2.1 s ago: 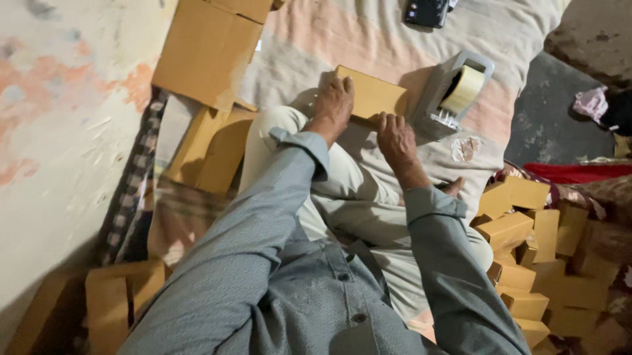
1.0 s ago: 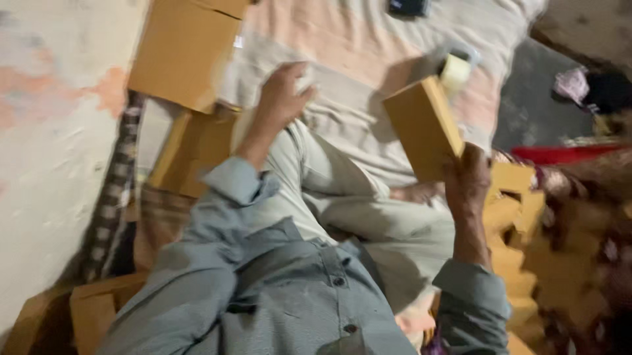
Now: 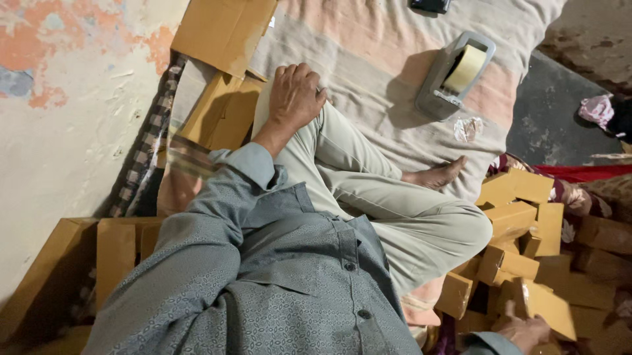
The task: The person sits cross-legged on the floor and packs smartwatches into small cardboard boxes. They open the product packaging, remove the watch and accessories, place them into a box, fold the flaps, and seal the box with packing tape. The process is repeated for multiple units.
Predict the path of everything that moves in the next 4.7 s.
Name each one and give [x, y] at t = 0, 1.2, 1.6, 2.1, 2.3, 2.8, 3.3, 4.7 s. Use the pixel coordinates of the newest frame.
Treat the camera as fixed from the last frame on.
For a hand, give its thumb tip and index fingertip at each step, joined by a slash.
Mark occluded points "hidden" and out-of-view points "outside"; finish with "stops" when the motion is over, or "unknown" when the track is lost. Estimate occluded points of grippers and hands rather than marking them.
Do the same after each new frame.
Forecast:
sealed small brown cardboard box: [545, 308] [528, 311] stops
brown cardboard box with open end flap: hidden [342, 29] [342, 29] [342, 29] [315, 15] [317, 5] [320, 9] [320, 9]
black ULTRA smartwatch box: [430, 5] [430, 5] [430, 5] [430, 5] [430, 5] outside [399, 75] [347, 10]
black ULTRA smartwatch box cover: hidden hidden hidden hidden hidden hidden [414, 36] [426, 52]
left hand: [325, 92]/[315, 86] [337, 96]/[323, 90] [356, 123]/[350, 117] [396, 60]/[401, 52] [354, 58]/[360, 51] [347, 56]/[346, 54] [345, 88]/[340, 72] [334, 42]/[315, 22]
right hand: [547, 324]/[540, 315] [375, 156]/[385, 157] [382, 145]/[389, 146] [452, 6]/[482, 6] outside [426, 6]/outside [373, 113]/[421, 86] [385, 99]/[432, 78]

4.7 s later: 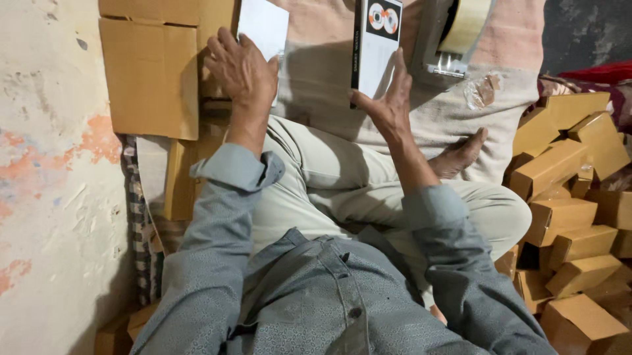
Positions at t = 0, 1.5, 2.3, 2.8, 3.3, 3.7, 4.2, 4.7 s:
black ULTRA smartwatch box: [262, 39] [281, 96] stops
black ULTRA smartwatch box cover: [377, 47] [333, 78] [312, 72] [351, 74] [293, 97] stops
white plastic watch tray: hidden [352, 76] [395, 70] [434, 86] [441, 96] [384, 130] [311, 72] [310, 74]
left hand: [275, 54]/[244, 40] [334, 74]/[319, 79] [307, 59]/[298, 58] [317, 81]/[324, 43] [288, 51]/[248, 31] [363, 134]/[363, 97] [290, 37]/[281, 38] [291, 45]/[283, 40]
right hand: [355, 98]/[404, 52] [373, 79]/[372, 72] [401, 79]/[413, 64] [448, 105]/[455, 96] [452, 118]/[461, 110] [407, 119]/[403, 104] [370, 106]/[377, 101] [356, 101]/[364, 93]

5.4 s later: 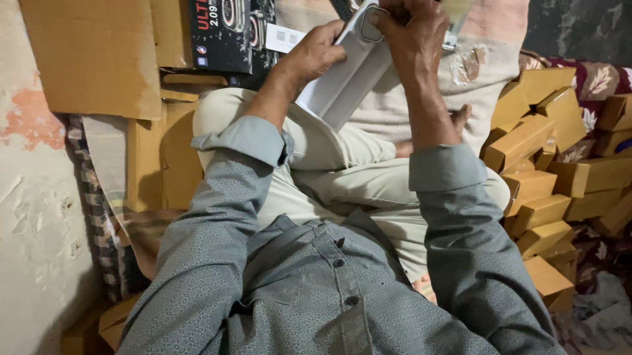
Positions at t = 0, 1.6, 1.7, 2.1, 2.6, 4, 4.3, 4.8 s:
white plastic watch tray: [348, 67] hidden [289, 31] [280, 44] [288, 42] [307, 34] [308, 38] [283, 30]
smartwatch body: [372, 24] hidden hidden hidden hidden outside [281, 2] hidden
white charging puck with cable: [375, 18] [375, 18] [375, 18] [370, 19] [360, 43] [287, 45] [291, 49] [268, 39]
right hand: [376, 14]/[388, 4] [371, 51]/[376, 44] [375, 41]/[385, 22] [365, 24]/[382, 20] [381, 58]/[383, 43] [307, 52]/[306, 64] [306, 41]/[308, 60] [365, 7]/[370, 8]

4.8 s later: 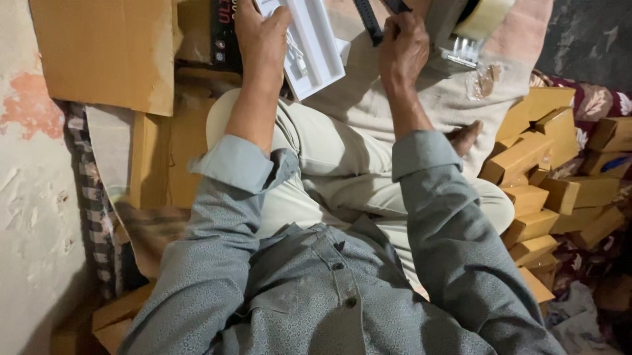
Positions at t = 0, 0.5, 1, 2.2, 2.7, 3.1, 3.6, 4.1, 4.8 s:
white plastic watch tray: [306, 37] [309, 39] [314, 42] [330, 48] [337, 53] [339, 55] [339, 58] [341, 58] [318, 54]
white charging puck with cable: [296, 51] [298, 48] [305, 48] [323, 59] [330, 65] [332, 66] [330, 66] [333, 66] [306, 60]
long black ribbed watch strap: [368, 20] [368, 20] [363, 66] [359, 53] [360, 46] [362, 44] [362, 41] [359, 52] [327, 47]
black watch strap with buckle: [396, 6] [396, 6] [396, 6] [396, 6] [396, 6] [396, 6] [396, 6] [396, 6] [391, 29]
left hand: [284, 13]/outside [290, 9]/outside [295, 14]/outside [321, 28]/outside [327, 34]/[324, 0] [331, 33]/outside [328, 36]/[321, 13] [327, 36]/[320, 12] [302, 6]/[294, 10]
right hand: [390, 19]/[394, 21] [370, 52]/[366, 81] [373, 60]/[370, 49] [365, 59]/[370, 58] [365, 69]/[368, 79] [366, 66]/[373, 78] [367, 64]/[376, 61] [361, 52]/[369, 50] [384, 40]/[401, 39]

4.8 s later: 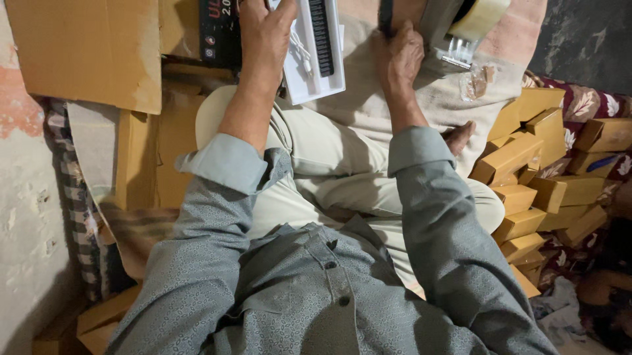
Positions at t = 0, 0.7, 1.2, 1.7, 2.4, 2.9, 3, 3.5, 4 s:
white plastic watch tray: [311, 41] [307, 41] [314, 50] [312, 50] [315, 49] [317, 48] [320, 48] [300, 40] [280, 32]
white charging puck with cable: [299, 47] [296, 46] [301, 53] [301, 54] [304, 54] [306, 54] [308, 54] [288, 43] [267, 31]
long black ribbed watch strap: [321, 35] [318, 35] [325, 44] [324, 45] [328, 44] [332, 67] [335, 69] [315, 49] [295, 28]
black watch strap with buckle: [385, 18] [375, 38] [363, 79] [365, 84] [362, 64] [331, 35] [333, 36] [308, 24] [284, 14]
left hand: outside outside [300, 3]/[291, 9] [301, 7]/[293, 16] [303, 13]/[296, 19] [303, 6]/[295, 15] [303, 5]/[295, 11] unknown
right hand: [378, 28]/[394, 28] [374, 42]/[375, 51] [365, 84]/[365, 91] [366, 88]/[368, 96] [366, 68]/[376, 69] [345, 35]/[348, 33] [346, 32]/[348, 34] [390, 28]/[390, 34] [324, 53]/[325, 19]

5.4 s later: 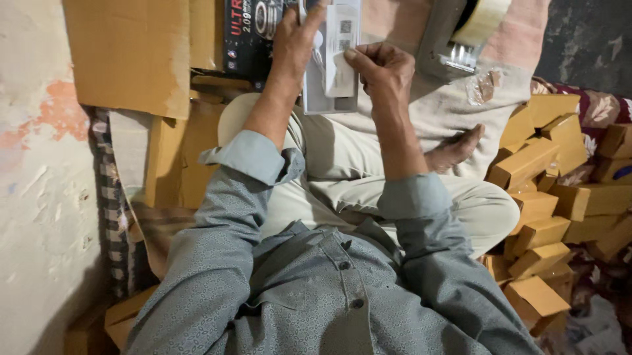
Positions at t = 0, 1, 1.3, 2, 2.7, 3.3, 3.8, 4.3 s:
black ULTRA smartwatch box cover: hidden [291, 8] [291, 8] [366, 32] [324, 54] [443, 68] [443, 81] [443, 76]
white plastic watch tray: [331, 49] [362, 53] [379, 69] [425, 63] [419, 55] [423, 90] hidden hidden
smartwatch body: hidden [353, 6] [375, 23] [458, 27] [467, 30] hidden hidden hidden
white charging puck with cable: [317, 47] [343, 59] [360, 73] [410, 50] [419, 36] hidden hidden hidden
white paper slip with QR codes: [341, 51] [365, 62] [382, 78] [416, 71] [412, 63] hidden hidden hidden
left hand: [325, 8]/[323, 11] [341, 15]/[319, 28] [301, 27]/outside [376, 55]/outside [345, 84]/[308, 16] [419, 98]/[454, 27] [420, 129]/[461, 59] [380, 138]/[453, 75]
right hand: [353, 53]/[358, 54] [371, 53]/[372, 57] [389, 70]/[389, 71] [428, 70]/[423, 66] [431, 64]/[423, 59] [414, 78]/[419, 66] [438, 96]/[434, 71] [441, 97]/[429, 78]

